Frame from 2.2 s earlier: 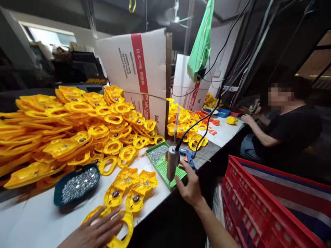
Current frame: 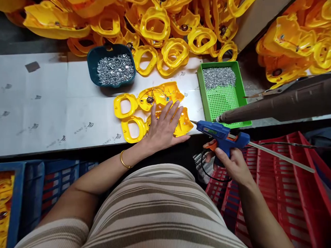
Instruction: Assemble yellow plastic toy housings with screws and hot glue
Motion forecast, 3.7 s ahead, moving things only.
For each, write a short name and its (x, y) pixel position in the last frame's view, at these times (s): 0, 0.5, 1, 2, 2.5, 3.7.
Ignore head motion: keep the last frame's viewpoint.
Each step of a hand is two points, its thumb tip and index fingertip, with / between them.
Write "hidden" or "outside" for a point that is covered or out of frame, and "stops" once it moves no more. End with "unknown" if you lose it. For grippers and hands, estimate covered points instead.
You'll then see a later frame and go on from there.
blue hot glue gun: (223, 136) (222, 137) (223, 137) (228, 141) (214, 113) (210, 110)
right hand: (214, 147)/(207, 145) (212, 147)/(208, 148) (212, 147)/(213, 159) (221, 152)/(218, 159) (203, 123)/(199, 123) (199, 120)/(201, 133)

